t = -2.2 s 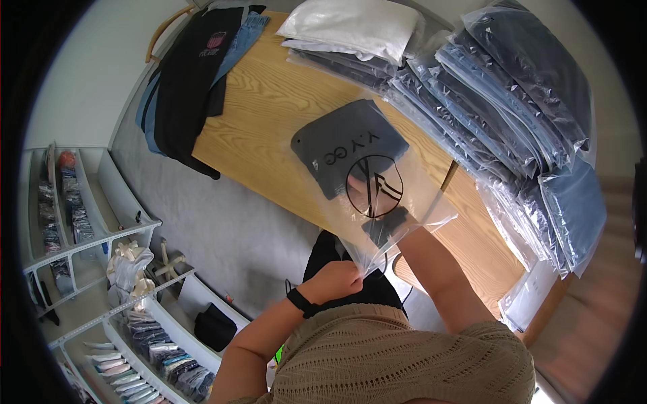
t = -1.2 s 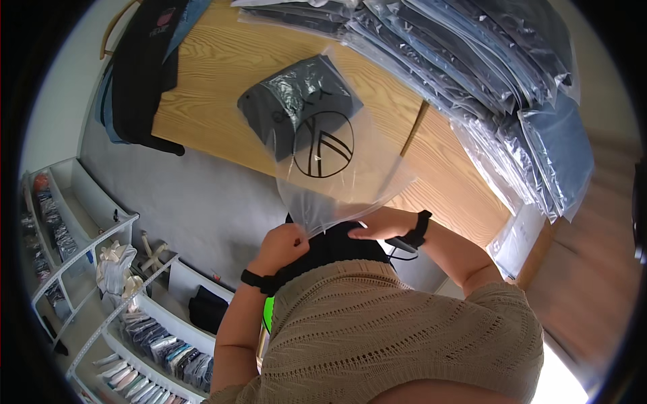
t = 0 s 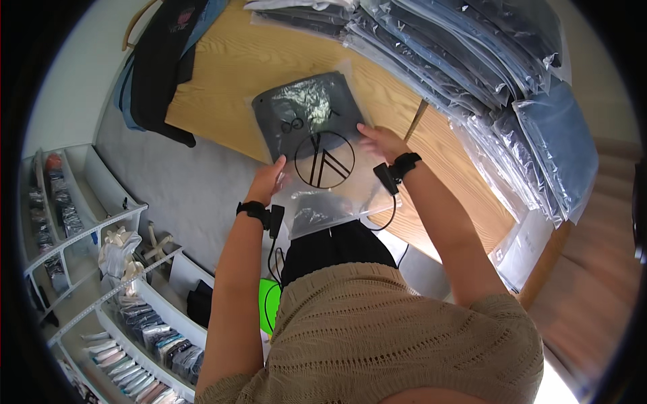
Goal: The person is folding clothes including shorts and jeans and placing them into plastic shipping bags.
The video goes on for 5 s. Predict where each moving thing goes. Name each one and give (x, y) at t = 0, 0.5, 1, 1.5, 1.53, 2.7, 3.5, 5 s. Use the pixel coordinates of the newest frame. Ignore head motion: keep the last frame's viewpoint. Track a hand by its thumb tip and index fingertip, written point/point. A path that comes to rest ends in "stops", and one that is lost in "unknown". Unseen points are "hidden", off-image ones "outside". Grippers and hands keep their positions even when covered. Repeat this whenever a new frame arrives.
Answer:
clear plastic bag with black logo: (319, 149) (318, 153) (320, 156) (315, 128) (318, 124) (312, 118) stops
left hand: (282, 159)/(282, 174) (260, 172)/(261, 177) (271, 184)/(288, 171) (266, 165)/(273, 166) (264, 161)/(272, 165) (306, 126)/(302, 100) (306, 127)/(303, 101) (282, 166)/(285, 142)
right hand: (362, 131)/(363, 139) (389, 150)/(387, 147) (379, 166)/(353, 159) (373, 148)/(368, 146) (374, 145)/(370, 146) (312, 121)/(309, 100) (312, 121)/(309, 102) (362, 130)/(371, 115)

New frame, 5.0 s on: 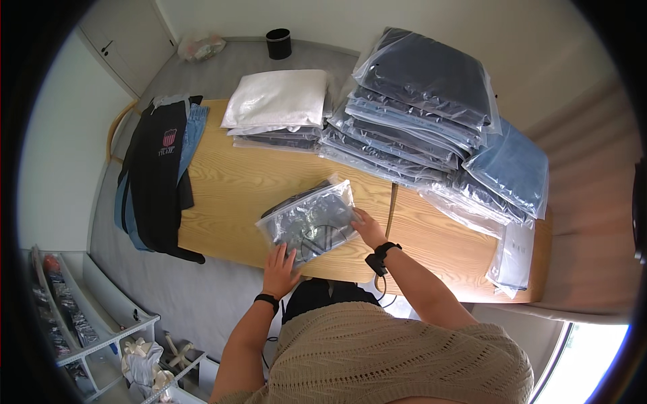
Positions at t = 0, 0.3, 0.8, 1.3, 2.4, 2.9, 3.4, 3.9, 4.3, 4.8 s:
folded dark gray garment: (308, 220) (304, 223) (296, 206) (298, 205) (301, 218) stops
clear plastic bag with black logo: (308, 220) (304, 223) (296, 203) (298, 205) (302, 218) stops
left hand: (295, 270)/(293, 250) (278, 267)/(282, 249) (245, 224)/(236, 207) (265, 226)/(261, 224) (298, 227)/(296, 207) (300, 228)/(297, 207) (300, 226)/(296, 205) (303, 228)/(299, 207) (303, 228)/(300, 206) (269, 231)/(256, 218)
right hand: (351, 222)/(354, 207) (352, 222)/(357, 204) (342, 206)/(342, 192) (326, 210)/(329, 191) (302, 228)/(300, 209) (304, 227)/(301, 209) (304, 227)/(301, 208) (307, 233)/(306, 213) (308, 232)/(306, 212) (332, 236)/(342, 197)

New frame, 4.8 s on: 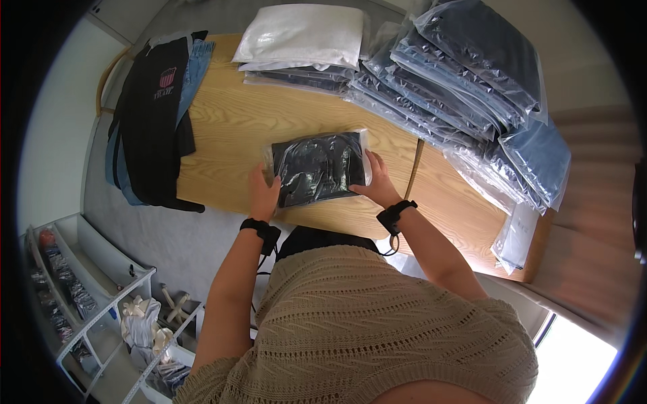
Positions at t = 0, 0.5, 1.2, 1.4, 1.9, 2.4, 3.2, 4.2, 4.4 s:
folded dark gray garment: (318, 168) (317, 165) (313, 195) (309, 204) (282, 47) (313, 26) (306, 25) stops
clear plastic bag with black logo: (318, 168) (317, 165) (313, 195) (309, 204) (282, 47) (313, 26) (306, 25) stops
black sweatpants with gray waistband: (150, 119) (150, 119) (150, 119) (150, 119) (150, 119) (150, 119) (152, 112) (173, 122) (196, 134)
left hand: (282, 178)/(267, 164) (288, 194)/(280, 189) (273, 205)/(266, 204) (261, 203)/(259, 201) (226, 76)/(228, 74) (273, 43)/(263, 49) (177, 132)/(169, 128) (264, 172)/(272, 161) (215, 108)/(214, 100)
right hand: (352, 188)/(367, 148) (345, 195)/(366, 160) (355, 209)/(361, 195) (358, 210)/(365, 206) (357, 100)/(365, 85) (363, 63)/(370, 62) (368, 130)/(368, 126) (275, 156)/(268, 154) (290, 170)/(282, 165)

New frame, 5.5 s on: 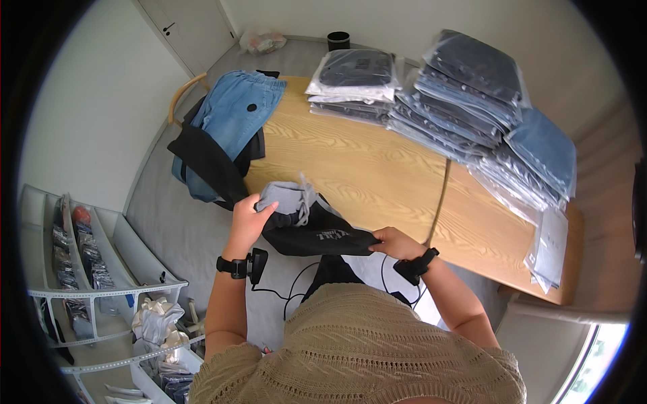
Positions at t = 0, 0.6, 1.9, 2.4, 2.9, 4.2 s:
black sweatpants with gray waistband: (293, 227) (424, 297) (447, 324) (470, 332) (464, 336) (446, 262)
left hand: (276, 202)/(266, 203) (441, 300)/(453, 286) (444, 238)/(444, 229) (500, 296)/(498, 288) (492, 299)/(496, 284) (582, 295)/(601, 254)
right hand: (370, 249)/(370, 246) (468, 279)/(489, 252) (509, 326)/(506, 320) (505, 294)/(495, 286) (482, 311)/(486, 300) (428, 291)/(441, 273)

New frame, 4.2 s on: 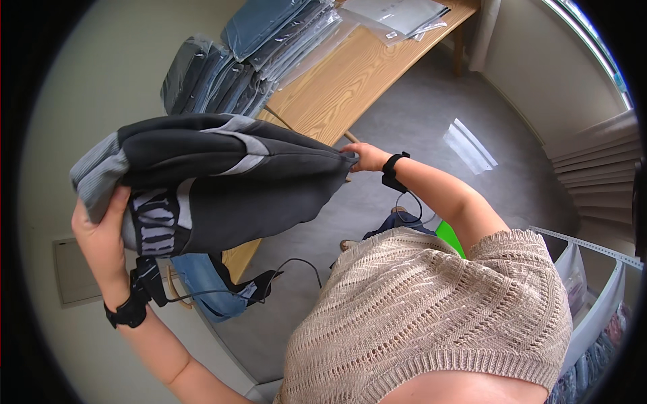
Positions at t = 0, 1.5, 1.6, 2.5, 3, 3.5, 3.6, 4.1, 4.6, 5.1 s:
black sweatpants with gray waistband: (238, 187) (248, 217) (245, 220) (289, 176) (295, 162) (302, 152) (310, 159) (312, 149) (307, 151) (311, 146)
left hand: (116, 199)/(107, 183) (202, 270)/(206, 267) (202, 275)/(204, 275) (290, 254)/(275, 242) (297, 239)/(284, 237) (272, 199)/(269, 197) (262, 184)/(260, 179) (267, 157)/(264, 154) (268, 159)/(264, 154) (261, 157)/(258, 160)
right hand: (348, 173)/(335, 153) (321, 88)/(328, 78) (306, 97)/(311, 88) (364, 72)/(381, 66) (373, 61)/(383, 57) (384, 57)/(385, 57) (381, 53)/(383, 56) (380, 51)/(379, 53) stops

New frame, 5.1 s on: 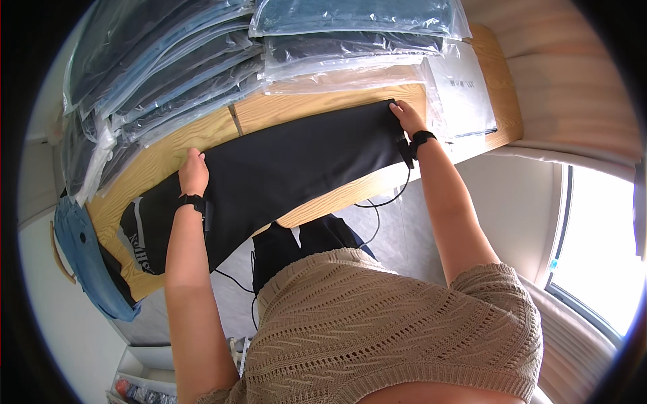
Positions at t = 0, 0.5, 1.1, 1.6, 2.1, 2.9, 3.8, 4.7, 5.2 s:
black sweatpants with gray waistband: (266, 176) (261, 177) (246, 190) (225, 199) (216, 201) (215, 202) (221, 190) (265, 161) (253, 169)
left hand: (203, 153)/(198, 155) (181, 180)/(169, 174) (184, 210)/(164, 202) (171, 214)/(155, 197) (207, 263)/(204, 242) (174, 260)/(175, 252) (207, 233)/(205, 217) (208, 231)/(200, 214) (207, 232)/(199, 214)
right hand: (389, 104)/(388, 105) (390, 137)/(399, 135) (412, 129)/(418, 132) (269, 223)/(252, 212) (230, 252)/(218, 239) (269, 211)/(263, 208) (272, 193)/(272, 189) (398, 135)/(415, 126) (393, 126)/(393, 118)

